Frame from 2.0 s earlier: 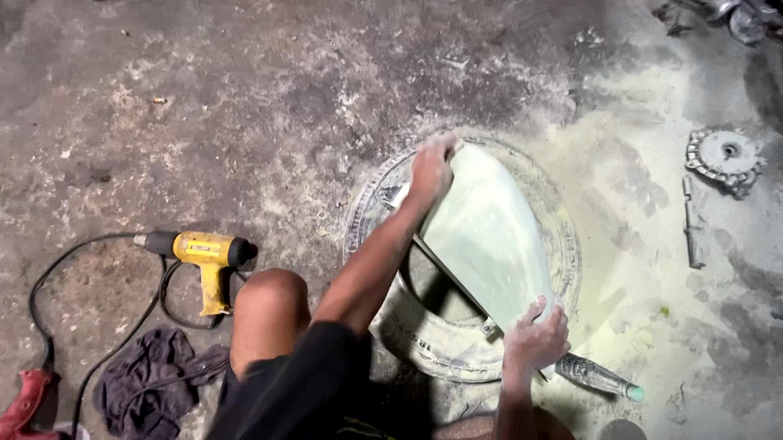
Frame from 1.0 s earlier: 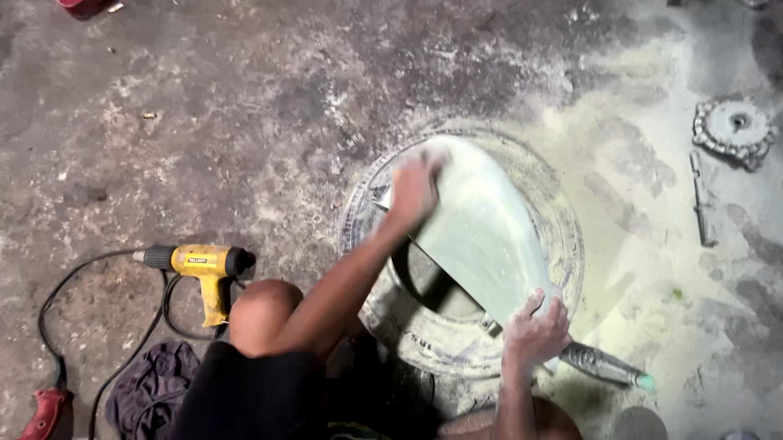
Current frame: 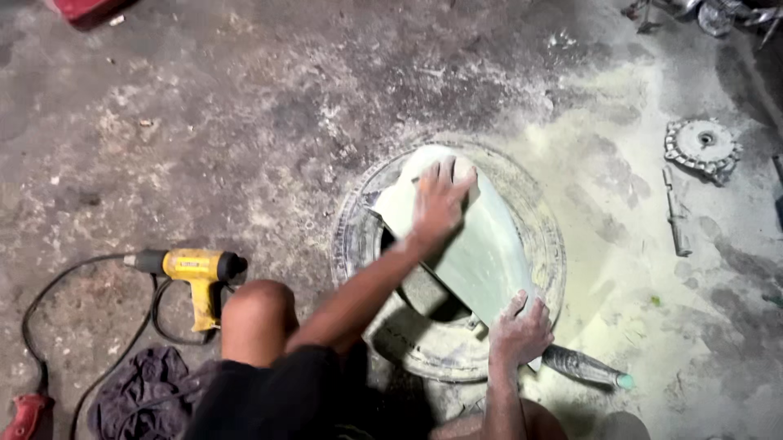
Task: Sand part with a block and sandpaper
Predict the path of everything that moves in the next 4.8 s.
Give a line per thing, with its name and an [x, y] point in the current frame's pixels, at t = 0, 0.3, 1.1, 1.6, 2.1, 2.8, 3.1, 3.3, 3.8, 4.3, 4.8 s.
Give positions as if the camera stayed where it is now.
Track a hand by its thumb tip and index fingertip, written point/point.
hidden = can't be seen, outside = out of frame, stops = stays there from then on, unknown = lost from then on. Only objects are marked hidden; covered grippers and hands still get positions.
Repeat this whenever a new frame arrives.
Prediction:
sanding block wrapped in sandpaper: [458, 176] [454, 175] [468, 175] [420, 157] [422, 167] [399, 219] [435, 157] [399, 229] [402, 234] stops
left hand: [455, 195]/[473, 172] [453, 162]/[437, 164] [475, 188]/[488, 175] [419, 166]/[433, 159] [413, 193]/[431, 159] [408, 227]/[419, 207] [436, 175]/[449, 158] [400, 235]/[419, 220] [405, 233]/[418, 229] [401, 234]/[422, 219] [414, 238]/[430, 223]

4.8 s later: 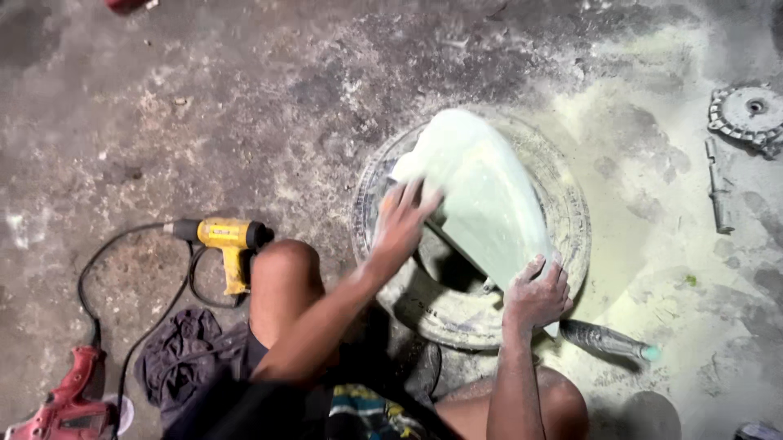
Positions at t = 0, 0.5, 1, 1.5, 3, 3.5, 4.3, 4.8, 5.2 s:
pale green motorcycle fuel tank: [485, 198] [475, 202] [454, 230] [479, 214] [491, 273] [506, 294] [517, 306] [508, 332] [486, 322]
sanding block wrapped in sandpaper: [425, 197] [407, 194] [398, 339] [462, 336] [588, 323] [535, 372] [439, 372] [493, 384] [502, 368]
left hand: [433, 201]/[449, 185] [409, 207]/[425, 179] [378, 320]/[383, 283] [391, 172]/[379, 153] [411, 313]/[406, 312] [409, 339]/[409, 323] [509, 276]/[489, 261] [515, 299]/[492, 257] [509, 273]/[475, 253]
right hand: [539, 256]/[551, 262] [538, 257]/[550, 261] [412, 304]/[393, 301] [486, 334]/[456, 308] [616, 347]/[609, 334] [551, 357]/[566, 354] [456, 369]/[462, 368] [513, 381]/[519, 379] [504, 363]/[512, 361]

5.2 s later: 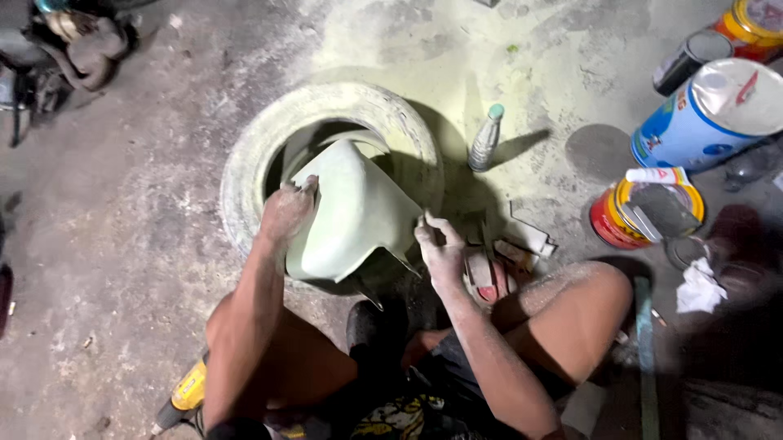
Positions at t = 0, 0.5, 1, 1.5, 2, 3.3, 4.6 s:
pale green motorcycle fuel tank: [349, 213] [343, 203] [341, 206] [335, 204] [343, 201] [348, 203] [328, 195]
sanding block wrapped in sandpaper: [426, 230] [410, 228] [378, 205] [372, 196] [397, 212] [421, 207] [402, 197]
left hand: [316, 167]/[302, 186] [322, 160]/[309, 166] [286, 173]/[307, 159] [322, 162]/[323, 165] [316, 153]/[321, 153] [315, 172]/[328, 160] [360, 246]/[350, 182]
right hand: [420, 225]/[427, 218] [404, 239]/[409, 225] [383, 220]/[381, 209] [376, 220]/[374, 211] [389, 223]/[389, 214] [412, 209]/[407, 199] [393, 215]/[394, 204]

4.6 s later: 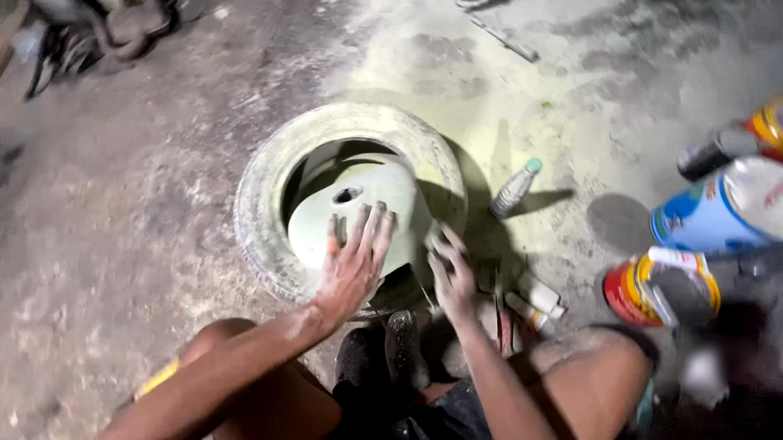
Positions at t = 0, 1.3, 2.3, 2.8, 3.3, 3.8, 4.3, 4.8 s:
pale green motorcycle fuel tank: [361, 222] [256, 195] [268, 198] [251, 187] [259, 186] [246, 194] [253, 186] [260, 190]
sanding block wrapped in sandpaper: [436, 240] [268, 199] [261, 183] [252, 163] [292, 203] [324, 231] [308, 216] [305, 176]
left hand: [380, 280]/[389, 215] [239, 232]/[215, 163] [258, 223]/[221, 149] [243, 213]/[203, 144] [250, 212]/[208, 144] [243, 210]/[201, 147] [247, 215]/[209, 147] [248, 211]/[213, 150]
right hand: [422, 256]/[426, 245] [256, 212]/[244, 203] [266, 207]/[264, 202] [269, 191]/[254, 195] [302, 206]/[285, 206] [331, 231]/[304, 236] [309, 233]/[292, 224] [302, 189]/[304, 175]

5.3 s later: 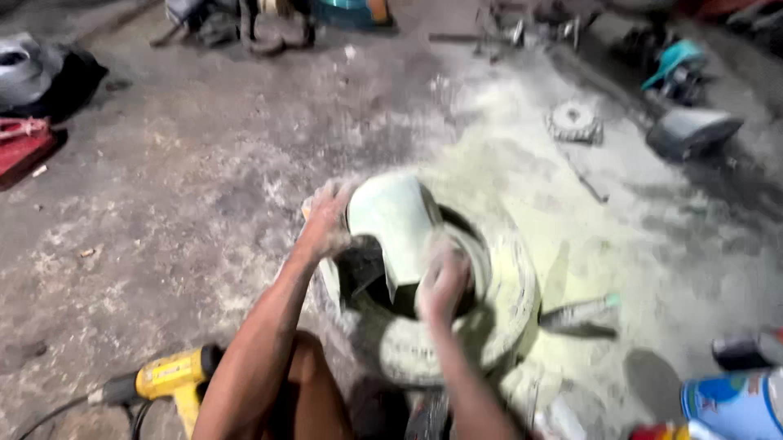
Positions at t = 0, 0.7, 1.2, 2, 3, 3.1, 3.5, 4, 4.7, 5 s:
pale green motorcycle fuel tank: [391, 230] [387, 223] [384, 216] [386, 219] [390, 210] [391, 220] [392, 217] [386, 217] [389, 221] [385, 215]
sanding block wrapped in sandpaper: [434, 251] [430, 205] [405, 222] [421, 185] [425, 167] [424, 186] [411, 167] [407, 171] [426, 251] [404, 228]
right hand: [430, 252]/[428, 251] [422, 208]/[422, 202] [398, 232]/[395, 231] [412, 186]/[411, 195] [419, 173]/[426, 173] [424, 183]/[436, 170] [411, 184]/[411, 172] [401, 192]/[397, 176] [427, 259]/[410, 260] [404, 241]/[389, 242]

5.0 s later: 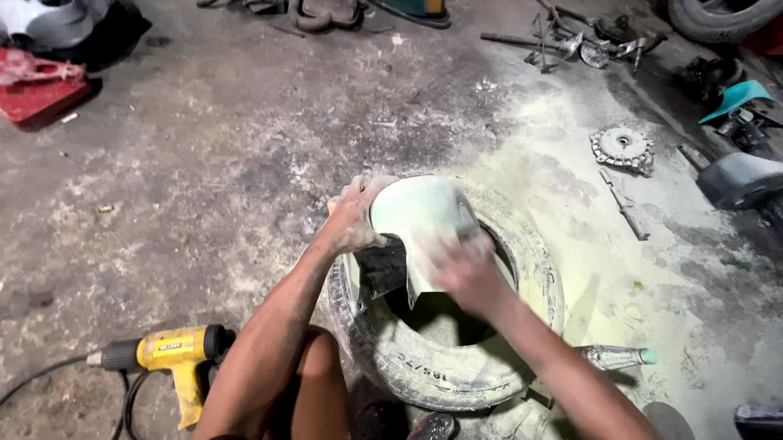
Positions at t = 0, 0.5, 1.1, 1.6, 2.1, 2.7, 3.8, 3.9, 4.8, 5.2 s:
sanding block wrapped in sandpaper: [436, 251] [444, 286] [435, 237] [428, 208] [437, 188] [459, 207] [478, 238] [445, 260] [484, 281] [446, 272]
right hand: [434, 265]/[417, 263] [435, 307]/[434, 294] [436, 261]/[435, 237] [430, 226]/[423, 203] [431, 208]/[434, 193] [450, 222]/[444, 216] [465, 252]/[463, 251] [457, 263]/[455, 257] [454, 295]/[450, 288] [436, 281]/[437, 282]

